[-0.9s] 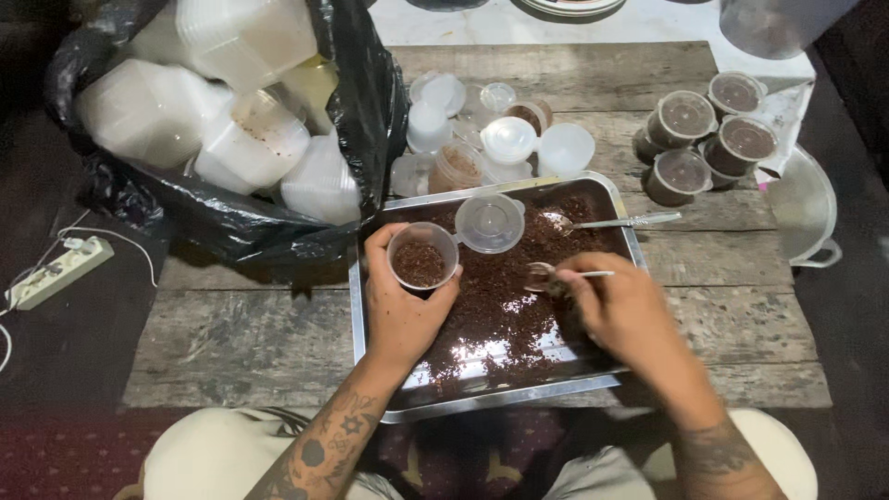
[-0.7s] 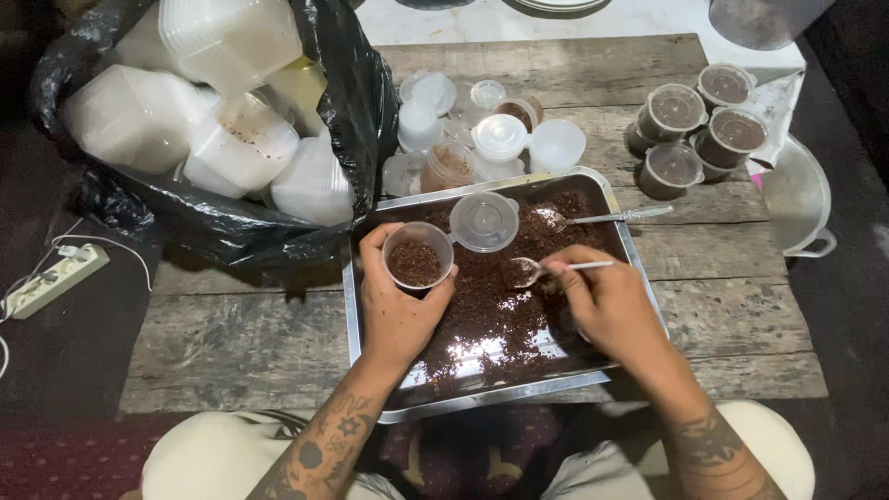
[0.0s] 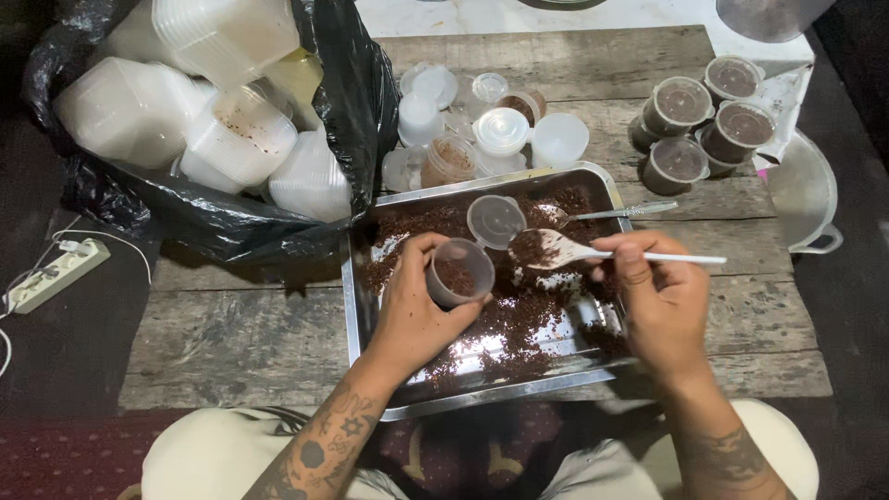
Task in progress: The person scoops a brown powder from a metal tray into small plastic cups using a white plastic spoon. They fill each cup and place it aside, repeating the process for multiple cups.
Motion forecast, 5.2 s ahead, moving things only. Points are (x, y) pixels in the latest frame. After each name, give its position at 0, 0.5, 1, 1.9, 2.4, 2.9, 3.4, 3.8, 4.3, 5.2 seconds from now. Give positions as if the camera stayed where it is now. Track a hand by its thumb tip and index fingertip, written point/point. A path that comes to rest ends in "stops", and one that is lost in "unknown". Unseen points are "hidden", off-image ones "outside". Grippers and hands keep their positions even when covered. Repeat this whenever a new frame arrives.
clear plastic cup with hinged lid: (460, 272) (442, 263) (450, 273) (465, 283) (468, 295) (469, 289) (472, 290) (470, 296) (469, 295) (448, 278)
white plastic spoon: (611, 254) (586, 264) (586, 257) (534, 282) (514, 293) (530, 285) (541, 280) (517, 298) (532, 286) (553, 277)
left hand: (489, 301)/(450, 242) (476, 281)/(427, 229) (480, 300)/(442, 236) (488, 307)/(462, 245) (494, 316)/(480, 260) (496, 314)/(481, 265) (489, 316)/(469, 248) (502, 318)/(472, 262) (498, 325)/(471, 260) (475, 303)/(450, 244)
right hand: (631, 243)/(599, 247) (583, 263)/(575, 266) (584, 247)/(569, 257) (542, 282)/(519, 276) (520, 290)/(499, 289) (532, 288)/(510, 282) (553, 275)/(529, 276) (513, 298)/(500, 295) (540, 282)/(520, 281) (562, 276)/(538, 278)

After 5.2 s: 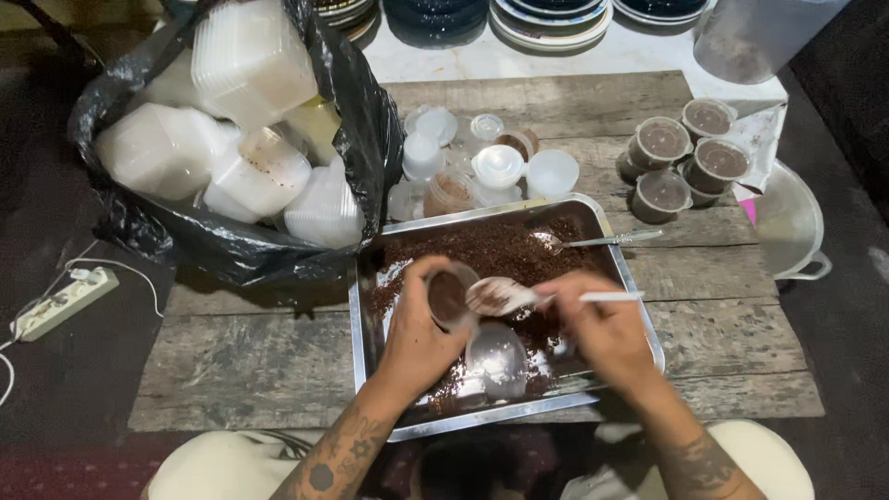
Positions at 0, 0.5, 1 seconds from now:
clear plastic cup with hinged lid: (451, 296) (438, 280) (477, 302)
white plastic spoon: (550, 296) (572, 276) (541, 296)
left hand: (477, 321)/(454, 264) (463, 302)/(428, 247) (491, 334)/(476, 269)
right hand: (559, 295)/(536, 297) (574, 264)/(557, 277) (545, 300)/(530, 294)

